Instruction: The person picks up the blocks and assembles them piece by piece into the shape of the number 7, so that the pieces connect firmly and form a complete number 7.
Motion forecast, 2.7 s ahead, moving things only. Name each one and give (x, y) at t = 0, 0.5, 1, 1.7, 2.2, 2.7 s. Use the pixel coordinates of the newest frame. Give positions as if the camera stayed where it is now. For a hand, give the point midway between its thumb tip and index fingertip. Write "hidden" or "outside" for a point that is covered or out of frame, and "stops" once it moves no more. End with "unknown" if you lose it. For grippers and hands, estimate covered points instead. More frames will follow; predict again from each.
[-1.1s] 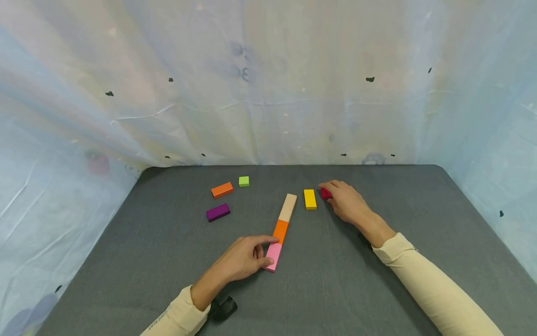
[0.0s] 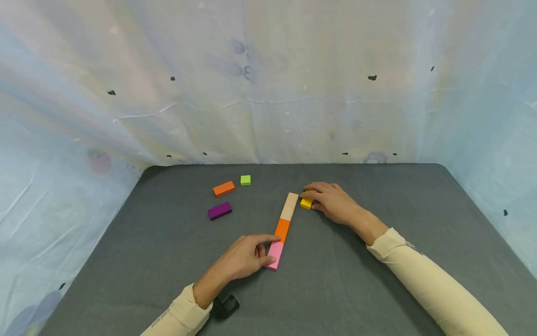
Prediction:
yellow rectangular block: (307, 201) (304, 194) (302, 187) (294, 192) stops
right hand: (303, 202) (302, 195) (298, 188) (291, 191) (291, 191) (294, 188)

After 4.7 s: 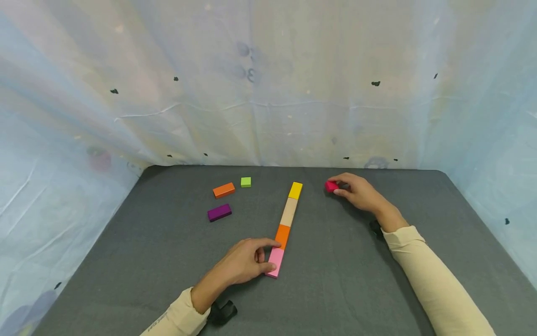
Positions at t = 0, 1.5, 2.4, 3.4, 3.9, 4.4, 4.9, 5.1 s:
small red block: (331, 187) (306, 177) (300, 177) (298, 178) stops
right hand: (328, 187) (303, 177) (296, 178) stops

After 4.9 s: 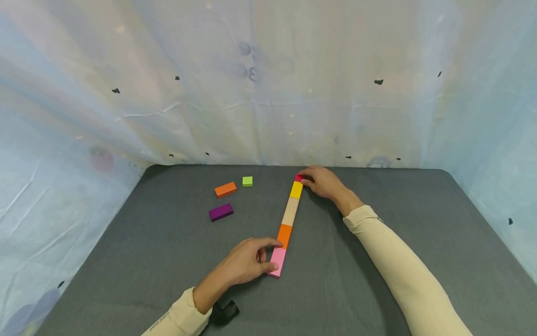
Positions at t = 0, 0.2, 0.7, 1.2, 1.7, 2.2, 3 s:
left hand: (277, 259) (277, 259) (277, 259) (277, 259) (277, 256) (243, 224) (220, 209)

